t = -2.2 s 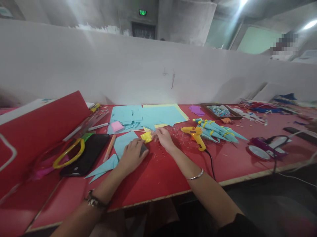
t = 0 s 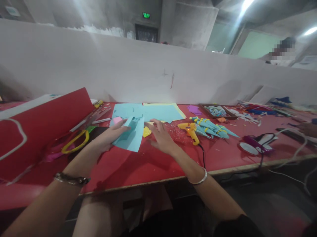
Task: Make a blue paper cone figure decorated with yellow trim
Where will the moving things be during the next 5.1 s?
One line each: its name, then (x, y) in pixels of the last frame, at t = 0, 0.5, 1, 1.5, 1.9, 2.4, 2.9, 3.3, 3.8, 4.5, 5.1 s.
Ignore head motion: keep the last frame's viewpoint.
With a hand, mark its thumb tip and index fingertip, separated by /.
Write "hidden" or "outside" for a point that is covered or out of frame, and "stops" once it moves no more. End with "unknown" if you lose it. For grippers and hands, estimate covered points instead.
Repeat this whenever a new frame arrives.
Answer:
light blue paper sheet: hidden (139, 154) (156, 157) (153, 155) (153, 155) (154, 154) (153, 154) (154, 154) (154, 154) (154, 154) (156, 150)
right hand: (149, 138)/(144, 124) (156, 152)/(151, 154) (168, 162)/(167, 165) (157, 153)/(159, 156) (155, 151)/(159, 154) (155, 150)/(159, 152) (155, 149)/(158, 152) (155, 149)/(158, 151) (156, 149)/(159, 151) (155, 149)/(158, 150) (155, 184)/(147, 171)

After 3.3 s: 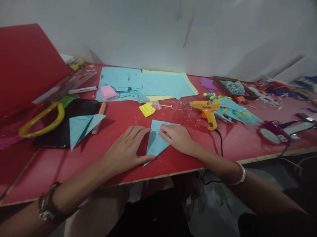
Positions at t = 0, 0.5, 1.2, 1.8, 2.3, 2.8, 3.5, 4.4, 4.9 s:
light blue paper sheet: (157, 139) (157, 139) (158, 139) (161, 135) (162, 137) (160, 137) (163, 131) (158, 142) (158, 141)
left hand: (154, 156)/(151, 133) (152, 158)/(150, 133) (146, 163)/(154, 139) (143, 164)/(152, 138) (144, 165)/(152, 137) (145, 164)/(154, 136) (152, 133)/(156, 132) (147, 156)/(149, 151) (146, 149)/(138, 152)
right hand: (159, 133)/(162, 135) (159, 133)/(163, 135) (159, 132)/(162, 134) (161, 179)/(150, 162) (182, 150)/(174, 141) (176, 139)/(173, 125) (175, 141)/(171, 120) (163, 154)/(161, 153) (160, 147)/(167, 149)

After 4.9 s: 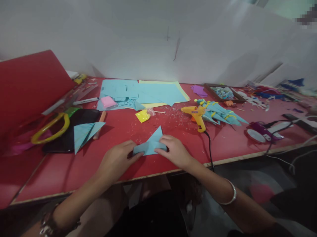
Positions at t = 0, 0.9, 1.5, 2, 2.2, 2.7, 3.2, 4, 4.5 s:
light blue paper sheet: (152, 144) (153, 143) (151, 145) (148, 143) (149, 144) (151, 144) (147, 147) (151, 144) (151, 144)
left hand: (142, 151)/(135, 155) (136, 150)/(147, 141) (122, 158)/(140, 157) (124, 165)/(137, 158) (123, 166)/(135, 158) (120, 165)/(134, 156) (126, 158)/(135, 153) (141, 145)/(145, 135) (143, 143)/(146, 133)
right hand: (154, 150)/(161, 151) (154, 149)/(157, 148) (153, 150)/(156, 146) (156, 158)/(141, 156) (164, 160)/(150, 156) (171, 155)/(164, 152) (154, 152)/(147, 144) (152, 129)/(151, 131) (155, 135)/(151, 135)

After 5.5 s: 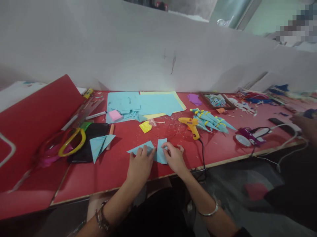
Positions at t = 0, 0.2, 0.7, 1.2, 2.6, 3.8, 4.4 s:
light blue paper sheet: (145, 147) (146, 148) (147, 149) (147, 146) (150, 167) (151, 157) (152, 157)
blue paper offcut strip: (161, 151) (163, 150) (169, 151) (164, 143) (129, 112) stops
left hand: (150, 159)/(155, 148) (153, 163)/(157, 151) (155, 166)/(159, 153) (158, 156)/(156, 151) (136, 162)/(150, 159) (144, 161)/(138, 166) (144, 163)/(140, 166)
right hand: (164, 149)/(161, 148) (161, 153)/(161, 149) (170, 155)/(165, 156) (165, 151)/(162, 147) (162, 158)/(154, 161) (161, 157)/(164, 162) (163, 158)/(162, 160)

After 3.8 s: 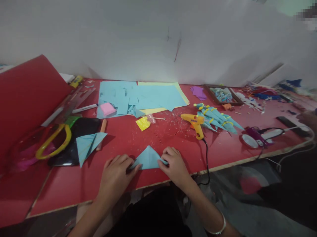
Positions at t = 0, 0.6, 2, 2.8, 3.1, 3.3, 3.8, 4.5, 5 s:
left hand: (139, 164)/(133, 168) (139, 166)/(136, 169) (136, 165)/(129, 174) (132, 176)/(154, 169) (127, 177)/(149, 168) (112, 181)/(138, 173) (102, 185)/(131, 177) (96, 188)/(130, 175) (142, 167)/(139, 155)
right hand: (159, 159)/(162, 165) (161, 160)/(160, 162) (159, 153)/(165, 159) (161, 153)/(164, 157) (161, 153)/(164, 157) (161, 153)/(165, 157) (140, 184)/(133, 172) (173, 173)/(168, 162) (158, 166)/(158, 152)

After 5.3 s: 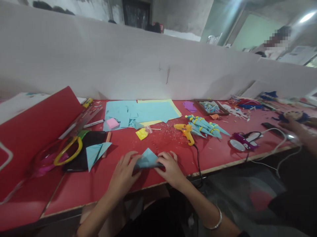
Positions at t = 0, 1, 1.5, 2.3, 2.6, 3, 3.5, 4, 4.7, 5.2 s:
light blue paper sheet: (148, 159) (135, 124) (138, 128) (138, 127) (141, 129) (138, 130) (133, 133) (134, 134) (136, 131) (140, 133)
left hand: (138, 168)/(142, 158) (127, 126)/(128, 127) (134, 131)/(128, 132) (138, 133)/(137, 137) (138, 134)/(137, 137) (141, 140)/(141, 135) (140, 135)/(138, 135) (139, 135)/(138, 136) (141, 136)/(137, 142) (140, 138)/(133, 148)
right hand: (156, 167)/(155, 165) (148, 124)/(149, 128) (141, 132)/(142, 131) (140, 133)/(142, 136) (138, 135)/(140, 136) (137, 139)/(136, 137) unknown

